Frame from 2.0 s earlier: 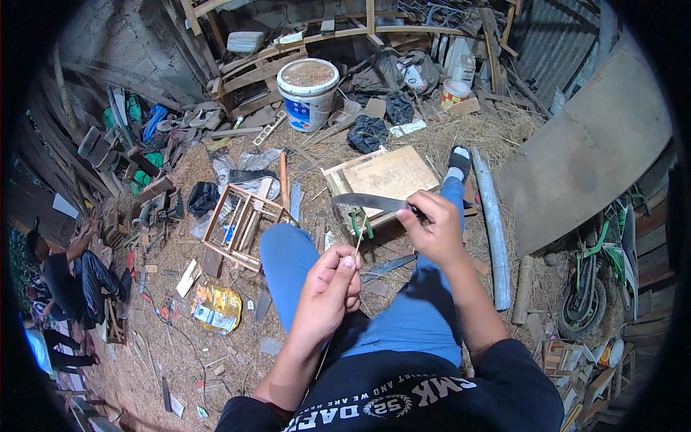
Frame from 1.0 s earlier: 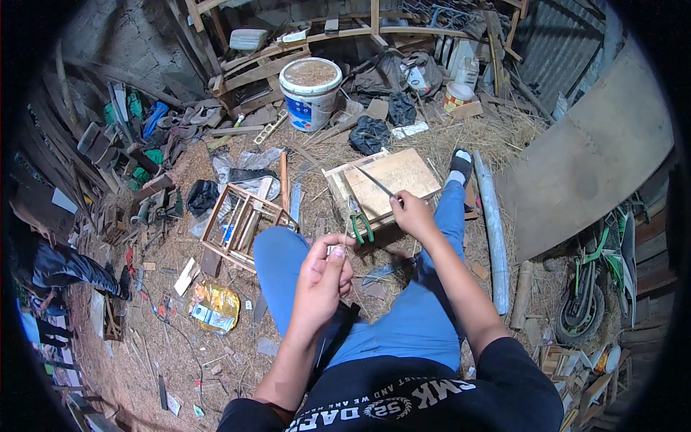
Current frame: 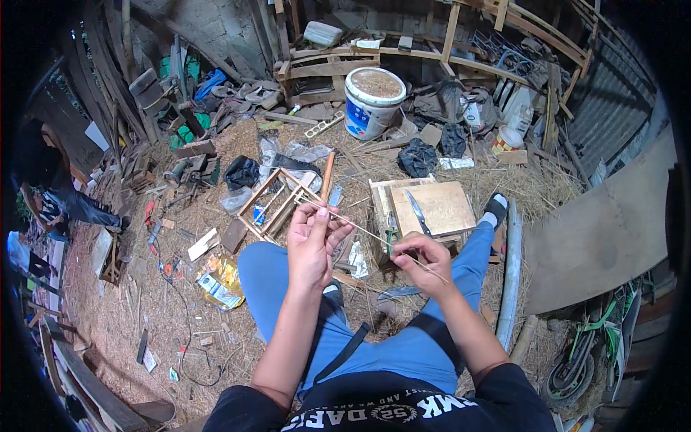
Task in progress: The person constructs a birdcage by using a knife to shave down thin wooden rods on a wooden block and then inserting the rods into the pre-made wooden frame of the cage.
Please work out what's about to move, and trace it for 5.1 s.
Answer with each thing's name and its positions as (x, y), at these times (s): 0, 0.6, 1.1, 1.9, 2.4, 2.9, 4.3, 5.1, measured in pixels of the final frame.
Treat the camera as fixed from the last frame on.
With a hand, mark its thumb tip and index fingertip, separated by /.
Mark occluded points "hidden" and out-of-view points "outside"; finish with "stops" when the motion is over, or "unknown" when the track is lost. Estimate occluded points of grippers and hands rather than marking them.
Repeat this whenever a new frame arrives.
thin wooden rod: (373, 235) (349, 223) (327, 222) (354, 238) (361, 214) (341, 210) (522, 198) (527, 202)
wooden birdcage frame: (281, 207) (281, 207) (281, 207) (281, 207) (281, 207) (289, 213) (437, 179) (448, 180)
left hand: (322, 209)/(323, 206) (288, 205)/(289, 196) (321, 218)/(306, 204) (333, 216)/(332, 209) (303, 184)/(305, 190) (286, 211)/(287, 205) (431, 147)/(435, 135) (445, 155)/(449, 151)
right hand: (393, 264)/(394, 245) (433, 252)/(423, 246) (417, 249)/(415, 242) (385, 265)/(384, 260) (373, 253)/(373, 249) (358, 256)/(359, 255) (475, 228)/(476, 229) (485, 213)/(486, 213)

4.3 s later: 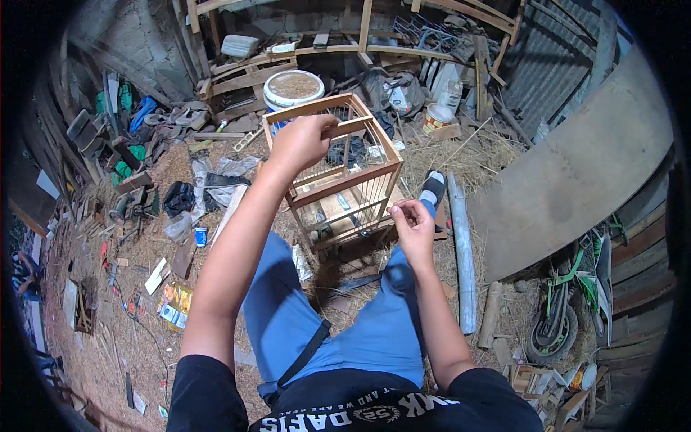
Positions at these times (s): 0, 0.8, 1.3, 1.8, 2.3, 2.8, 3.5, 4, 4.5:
thin wooden rod: (441, 168) (451, 172) (446, 174) (443, 172) (441, 171) hidden hidden hidden (416, 166)
wooden birdcage frame: (337, 167) (356, 163) (353, 161) (351, 161) (350, 160) (348, 161) (343, 161) (338, 151) (354, 161)
left hand: (329, 137)/(333, 125) (351, 142)/(355, 138) (353, 142)/(355, 137) (354, 142)/(353, 141) (350, 143)/(354, 139) (351, 144)/(356, 142) (352, 144)/(356, 138) (361, 135)/(361, 123) (381, 215)/(370, 198)
right hand: (395, 208)/(396, 209) (407, 191)/(409, 191) (405, 194)/(408, 192) (404, 195)/(406, 191) (402, 195)/(404, 192) (402, 195)/(403, 193) (401, 200)/(403, 199) (419, 177)/(424, 168) (419, 169)/(422, 166)

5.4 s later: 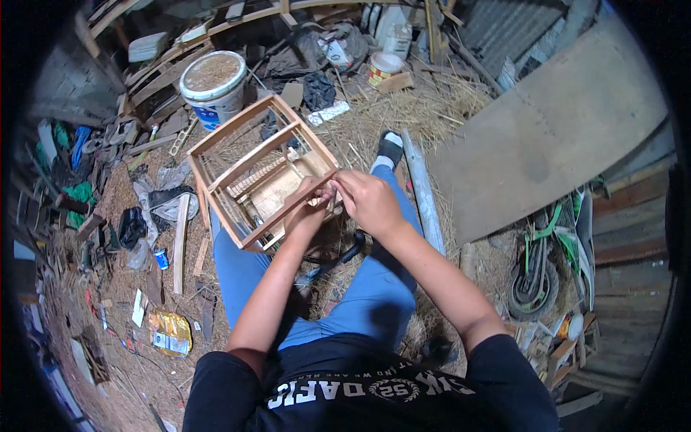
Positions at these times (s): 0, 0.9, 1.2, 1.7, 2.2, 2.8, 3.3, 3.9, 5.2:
thin wooden rod: (331, 184) (327, 175) (328, 171) (331, 170) (338, 165) (347, 168) (354, 144) (415, 143) (479, 168)
wooden birdcage frame: (265, 173) (253, 172) (254, 173) (258, 173) (263, 171) (269, 172) (268, 168) (201, 161) (196, 181)
left hand: (327, 191)/(323, 185) (318, 196)/(315, 180) (323, 197)/(321, 188) (321, 196)/(324, 191) (324, 196)/(327, 188) (326, 207)/(314, 200) (316, 212)/(302, 212) (304, 234)/(303, 212) (298, 255)/(294, 261)
right hand: (340, 184)/(341, 182) (335, 187)/(336, 182) (339, 194)/(340, 186) (335, 192)/(337, 187) (335, 188)/(338, 185) (351, 176)/(347, 172) (340, 170)/(336, 175) (379, 197)/(368, 199) (387, 211)/(381, 210)

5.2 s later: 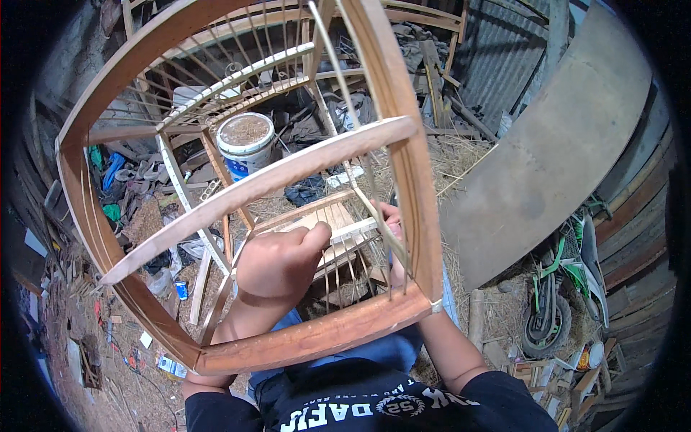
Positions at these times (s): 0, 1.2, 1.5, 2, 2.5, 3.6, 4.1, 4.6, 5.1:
thin wooden rod: (448, 186) (447, 192) (448, 190) (461, 219) (470, 233) (459, 272) (431, 279) (392, 233) (316, 241)
wooden birdcage frame: (254, 184) (253, 168) (253, 172) (273, 164) (315, 204) (330, 217) (340, 219) (249, 200) (186, 233)
left hand: (316, 245)/(313, 247) (318, 248)/(316, 237) (318, 250)/(314, 241) (282, 213)/(282, 213) (226, 182)/(236, 214) (222, 195)/(239, 226) (230, 190)/(242, 225) (208, 193)/(216, 213) (196, 231)/(191, 250)
right hand: (383, 224)/(378, 225) (389, 231)/(384, 229) (389, 231)/(383, 229) (410, 228)/(405, 230) (425, 250)/(419, 248) (402, 276)/(415, 264) (385, 274)/(398, 267) (433, 194)/(429, 190) (316, 243)/(321, 240)

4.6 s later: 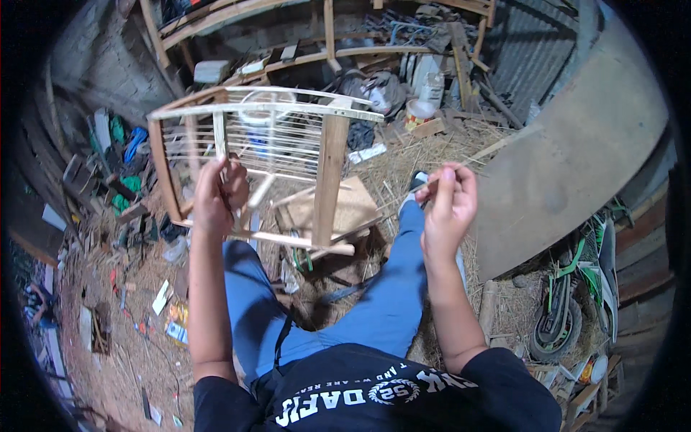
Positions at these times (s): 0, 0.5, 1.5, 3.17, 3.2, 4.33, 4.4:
thin wooden rod: (402, 207) (333, 215) stops
wooden birdcage frame: (259, 164) (200, 197) (188, 227) (175, 225) stops
left hand: (219, 156)/(226, 176) (210, 196)/(203, 214) (191, 205)/(190, 213) (185, 211)/(184, 217) (185, 211)/(183, 218) (179, 219)/(178, 225) (179, 218)/(178, 225)
right hand: (448, 171)/(444, 167) (333, 217)/(338, 215) (279, 279)/(281, 279) (283, 264)/(282, 263) (281, 263)/(281, 262) (282, 245)/(285, 244) (281, 244)/(283, 242)

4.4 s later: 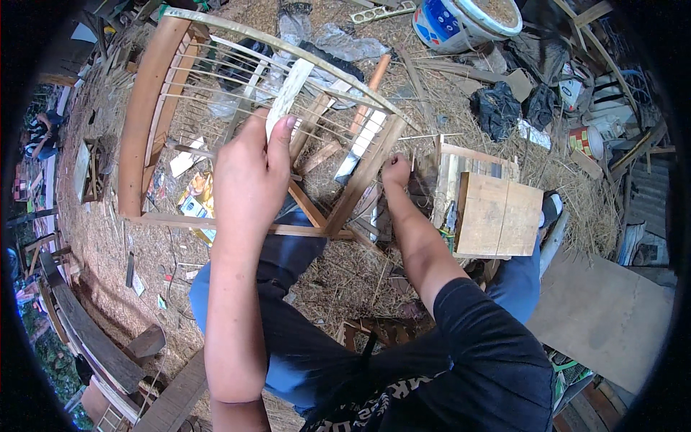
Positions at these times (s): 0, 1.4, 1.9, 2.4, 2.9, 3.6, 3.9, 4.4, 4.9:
thin wooden rod: hidden (584, 241) (583, 239) (573, 238) (561, 233) (552, 255) (558, 260) (558, 266) (557, 267)
wooden birdcage frame: (257, 130) (507, 101) (517, 140) (475, 124) (486, 143) (498, 159) stops
left hand: (287, 120)/(275, 124) (523, 208)/(503, 190) (517, 229)/(497, 213) (496, 198)/(473, 186) (496, 222)/(477, 211) (497, 237)/(486, 231) stops
right hand: (388, 160)/(391, 159) (595, 254)/(596, 249) (572, 239)/(573, 235) (564, 238)/(564, 237) (547, 234)/(548, 232) stops

